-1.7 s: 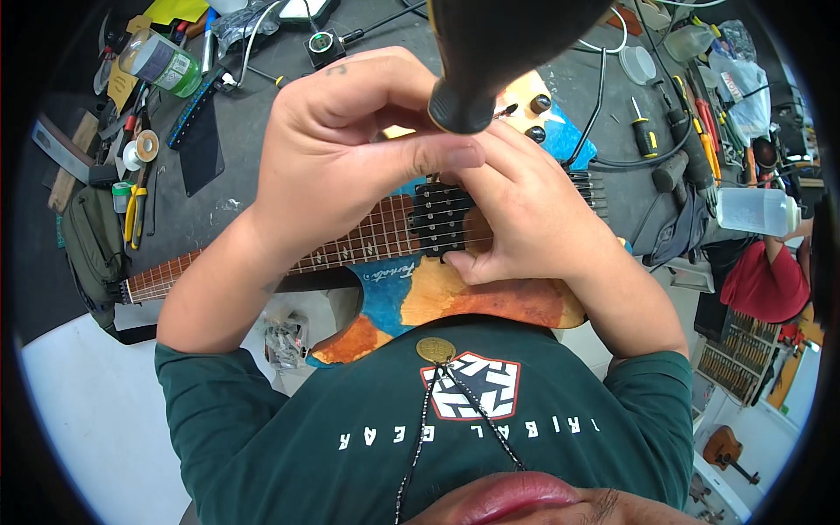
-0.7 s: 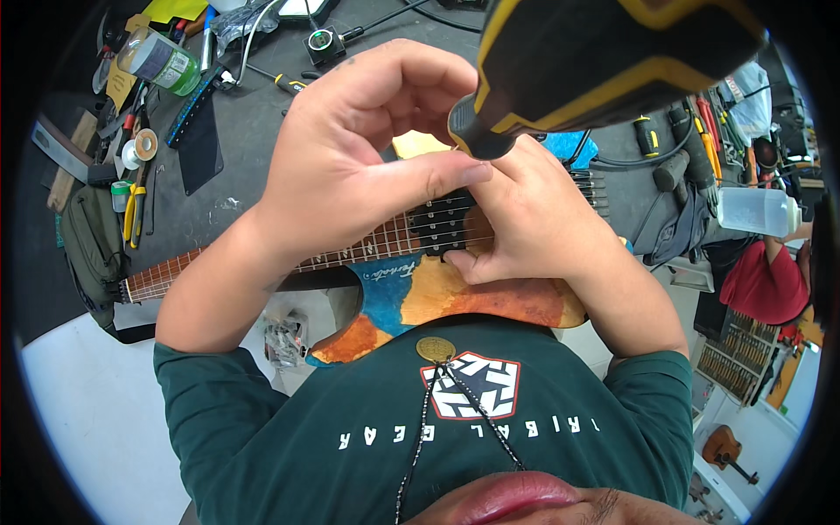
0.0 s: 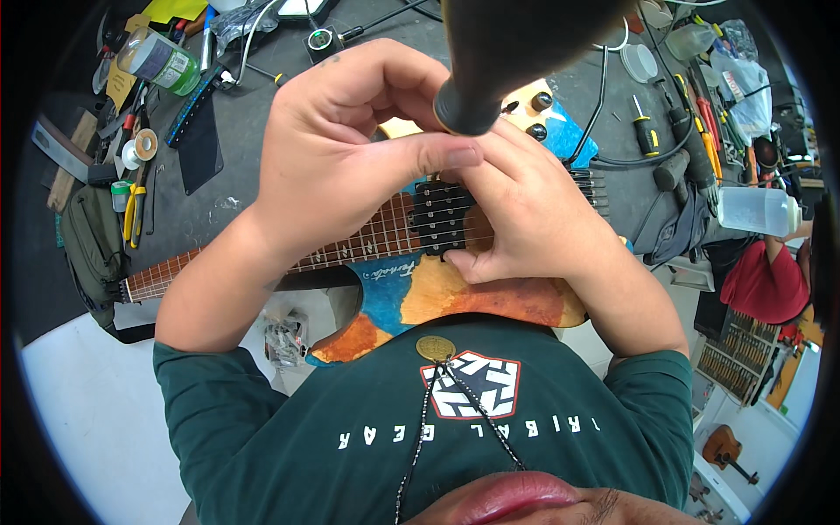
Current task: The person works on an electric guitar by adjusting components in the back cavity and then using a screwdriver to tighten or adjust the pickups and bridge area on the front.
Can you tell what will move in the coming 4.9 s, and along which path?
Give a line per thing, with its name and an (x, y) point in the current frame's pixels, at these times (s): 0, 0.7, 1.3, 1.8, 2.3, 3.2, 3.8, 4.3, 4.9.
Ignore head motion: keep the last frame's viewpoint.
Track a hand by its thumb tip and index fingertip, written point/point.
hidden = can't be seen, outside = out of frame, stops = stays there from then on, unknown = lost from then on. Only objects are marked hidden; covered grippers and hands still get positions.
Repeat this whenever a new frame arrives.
large black and yellow screwdriver: (505, 52) (481, 53) (523, 57) (542, 58) (514, 57) (496, 51) (451, 45) (399, 10) (62, 265)
left hand: (458, 158)/(465, 94) (460, 159)/(470, 129) (462, 164)/(466, 126) (460, 152)/(475, 100) (459, 160)/(475, 122) (457, 154)/(471, 116) (451, 151)/(453, 123) (433, 138)/(438, 102) (131, 277)/(113, 222)
right hand: (461, 242)/(458, 175) (462, 244)/(453, 170) (463, 240)/(458, 172) (464, 243)/(454, 171) (464, 243)/(460, 178) (465, 243)/(458, 170) (469, 239)/(456, 167) (470, 243)/(465, 173) (614, 107)/(613, 99)

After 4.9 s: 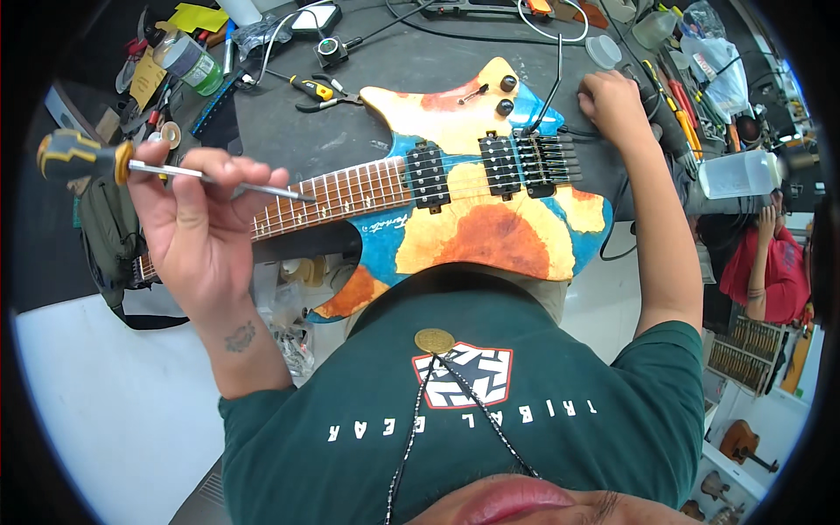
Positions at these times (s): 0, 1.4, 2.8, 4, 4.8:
large black and yellow screwdriver: (115, 161) (197, 148) (231, 125) (274, 104) (292, 121)
small dark screw: hidden (447, 222) (454, 209) (436, 208) hidden
left hand: (172, 187)/(170, 139) (329, 187)/(332, 142) (358, 163)/(375, 153) (416, 188)/(418, 179) (431, 202)/(432, 195)
right hand: (586, 96)/(585, 89) (459, 228)/(475, 194) (460, 217)/(478, 167) (455, 191)/(457, 159) (453, 194)/(447, 152)

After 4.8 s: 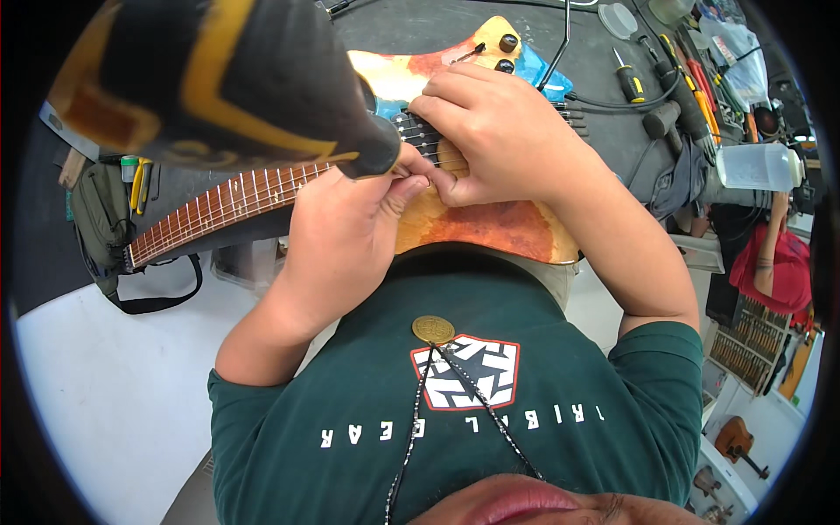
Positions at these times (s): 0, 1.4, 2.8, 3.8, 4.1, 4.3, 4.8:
large black and yellow screwdriver: (256, 92) (318, 83) (318, 57) (332, 53) (374, 63) (320, 69) (284, 64)
left hand: (415, 175)/(417, 166) (423, 170)/(425, 158) (404, 168)/(411, 107) (396, 167)/(392, 121) (419, 172)/(418, 108) (424, 177)/(422, 119) (413, 163)/(402, 83)

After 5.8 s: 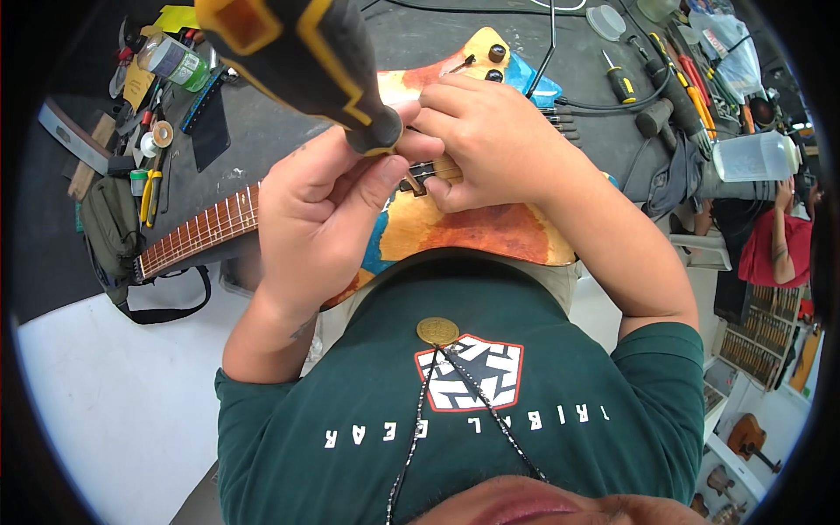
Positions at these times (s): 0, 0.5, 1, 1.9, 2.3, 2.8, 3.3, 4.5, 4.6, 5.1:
large black and yellow screwdriver: (322, 72) (342, 67) (362, 71) (312, 78) (325, 78) (341, 78) (327, 81) (289, 130) (277, 138) (178, 138)
left hand: (408, 170)/(408, 109) (409, 178)/(404, 121) (416, 181)/(409, 118) (398, 177)/(395, 131) (418, 187)/(404, 132) (422, 187)/(409, 114) (425, 183)/(410, 111) (396, 181)/(387, 115) (383, 178)/(381, 128) (294, 167)/(313, 125)

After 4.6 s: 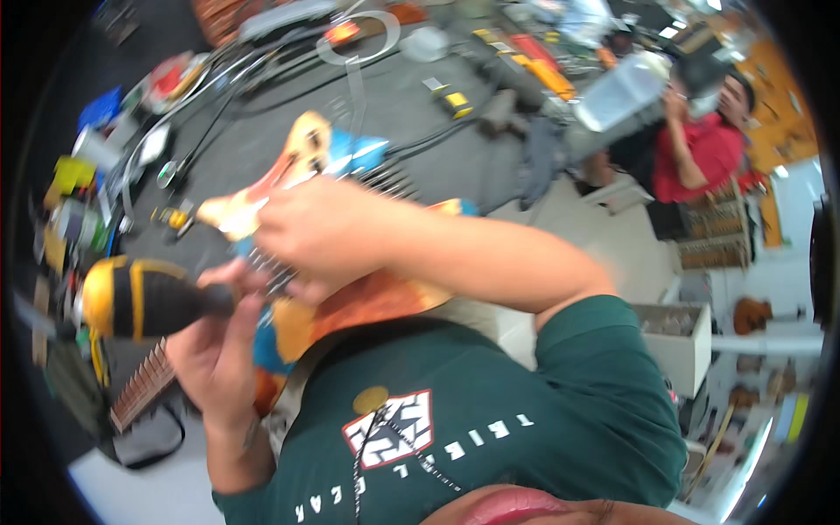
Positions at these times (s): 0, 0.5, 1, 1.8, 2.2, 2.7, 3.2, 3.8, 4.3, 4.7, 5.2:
large black and yellow screwdriver: (164, 299) (100, 326) (88, 336) (70, 364) (95, 315) (302, 276) (454, 68) (426, 67) (237, 114) (163, 159) (176, 155)
left hand: (251, 300)/(234, 260) (182, 321)/(181, 283) (152, 338)/(149, 302) (132, 354)/(97, 309) (171, 340)/(144, 288) (266, 364)/(269, 338) (244, 315)/(233, 288) (283, 292)/(263, 260) (287, 288)/(237, 228) (284, 292)/(221, 212) (284, 298)/(226, 218)
right hand: (303, 279)/(287, 244) (299, 276)/(286, 244) (291, 288)/(276, 242) (647, 523)/outside outside (315, 323)/(271, 186) (556, 24)/outside (506, 11)/outside (209, 66)/outside (102, 144)/(112, 54) (178, 127)/(189, 33)

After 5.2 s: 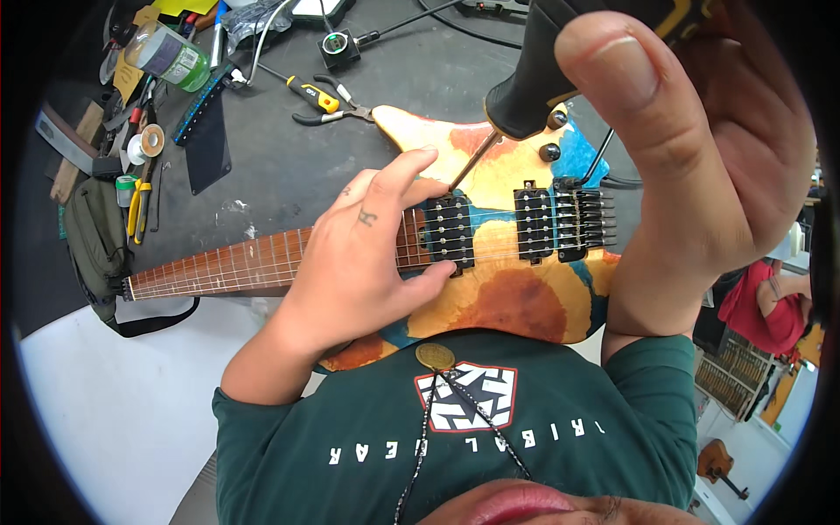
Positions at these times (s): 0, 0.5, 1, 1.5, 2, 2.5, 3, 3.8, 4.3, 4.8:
large black and yellow screwdriver: (541, 76) (529, 102) (539, 91) (582, 78) (592, 78) (530, 142) (501, 97) (508, 94) (514, 106) (509, 95)
left hand: (436, 263)/(432, 150) (435, 261)/(435, 149) (436, 252)/(438, 152) (435, 256)/(445, 181) (435, 255)/(447, 178) (420, 236)/(439, 173) (469, 166)/(458, 160) (465, 165)/(463, 158) (463, 167)/(464, 160) (459, 171)/(460, 162)
right hand: (675, 109)/outside (628, 132)/outside (452, 154)/outside (448, 122)/outside (468, 138)/outside (450, 171)/outside (565, 131)/outside (493, 32)/(651, 15) unknown

